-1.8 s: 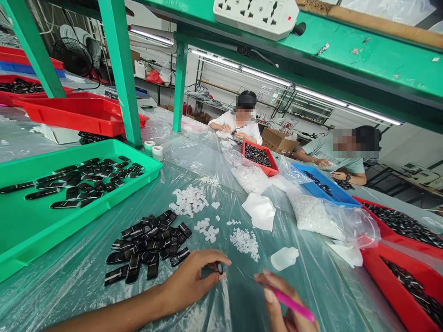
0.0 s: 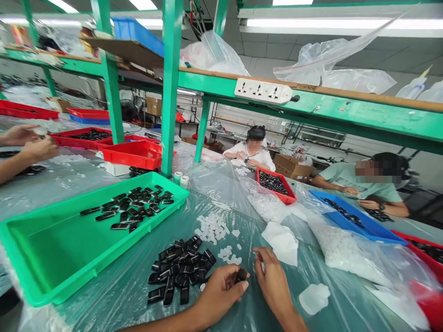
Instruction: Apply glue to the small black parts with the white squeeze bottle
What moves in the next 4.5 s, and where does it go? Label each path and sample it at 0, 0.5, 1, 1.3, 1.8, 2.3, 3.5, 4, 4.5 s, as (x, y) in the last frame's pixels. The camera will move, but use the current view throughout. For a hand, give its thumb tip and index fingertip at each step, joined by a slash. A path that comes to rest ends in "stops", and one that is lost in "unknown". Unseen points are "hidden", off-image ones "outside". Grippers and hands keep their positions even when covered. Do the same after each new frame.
small black plastic part: (240, 277) (250, 291) (249, 292) (248, 290) (243, 282) (250, 293) (253, 302) (255, 299) (249, 285)
left hand: (252, 284)/(251, 280) (258, 297)/(257, 307) (259, 298)/(253, 317) (260, 295)/(253, 314) (255, 286)/(256, 297) (261, 301)/(261, 305) (264, 302)/(261, 325) (258, 290)/(260, 320) (253, 280)/(258, 295)
right hand: (262, 257)/(252, 251) (264, 293)/(259, 285) (261, 297)/(257, 285) (259, 300)/(255, 285) (275, 284)/(269, 276) (266, 279)/(260, 279) (268, 301)/(263, 301) (267, 291)/(260, 293) (275, 285)/(267, 292)

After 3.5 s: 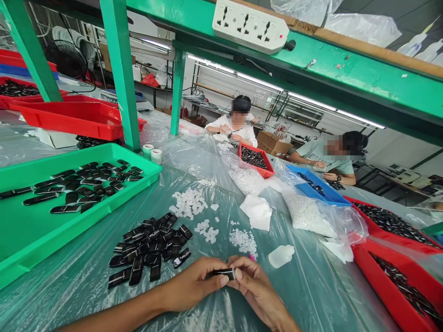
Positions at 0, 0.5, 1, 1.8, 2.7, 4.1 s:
small black plastic part: (224, 274) (225, 270) (220, 259) hidden hidden hidden
small black plastic part: hidden hidden hidden hidden (196, 229) (206, 232)
left hand: (233, 275)/(229, 294) (229, 264)/(229, 288) (224, 254)/(229, 266) (122, 191)/(118, 172) (204, 224)/(205, 219) (208, 218)/(213, 227)
right hand: (238, 270)/(233, 270) (238, 260)/(231, 263) (247, 253)/(239, 259) (236, 262)/(231, 272) (227, 274)/(227, 287) (226, 275)/(224, 284)

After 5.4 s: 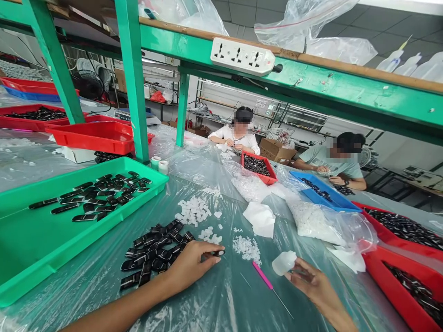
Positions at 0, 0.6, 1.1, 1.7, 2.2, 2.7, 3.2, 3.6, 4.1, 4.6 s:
white squeeze bottle: (284, 263) (284, 266) (261, 276) (256, 282) stops
small black plastic part: (214, 254) (222, 268) (221, 270) stops
left hand: (220, 259)/(227, 252) (226, 277)/(231, 270) (227, 279)/(231, 271) (229, 282)/(229, 276) (229, 281)/(229, 276) (225, 282)/(229, 275) (228, 276)/(234, 274) (227, 283)/(234, 270) stops
right hand: (288, 275)/(283, 257) (290, 269)/(277, 257) (269, 268)/(255, 266) (257, 276)/(251, 271) (258, 280)/(253, 273) (255, 282)/(251, 275) (257, 282)/(255, 274) (260, 274)/(254, 272) (258, 276)/(254, 270) (256, 278)/(254, 273)

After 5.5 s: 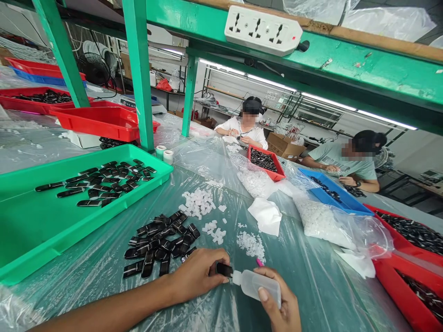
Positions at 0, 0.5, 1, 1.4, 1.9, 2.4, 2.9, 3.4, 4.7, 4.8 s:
right hand: (261, 283)/(257, 275) (259, 283)/(256, 275) (269, 271)/(258, 268) (271, 271)/(257, 268) (263, 283)/(258, 275) (262, 280)/(258, 274) (257, 290)/(258, 278) (262, 282)/(259, 274) stops

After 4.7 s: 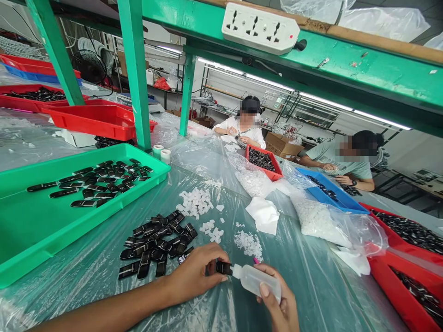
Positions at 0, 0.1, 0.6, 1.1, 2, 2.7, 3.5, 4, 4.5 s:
white squeeze bottle: (259, 282) (259, 284) (257, 284) (256, 283) (257, 286) (257, 286) (262, 279) (286, 260) (289, 267)
right hand: (264, 279)/(257, 271) (261, 279)/(257, 272) (257, 281)/(256, 273) (259, 278)/(255, 270) (257, 286)/(255, 276) (258, 284)/(255, 276) (268, 272)/(258, 267) (279, 264)/(281, 251) (293, 263)/(303, 257)

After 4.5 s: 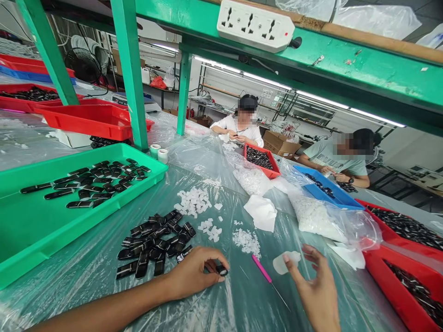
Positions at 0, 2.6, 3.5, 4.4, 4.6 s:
pink-handled needle tool: (267, 276) (279, 279) hidden (272, 289) (272, 289)
left hand: (227, 279)/(231, 274) (225, 278)/(234, 278) (225, 284)/(231, 281) stops
right hand: (289, 260)/(300, 253) (270, 279)/(268, 270) (227, 237)/(212, 227) (234, 264)/(231, 256) (234, 264)/(232, 254)

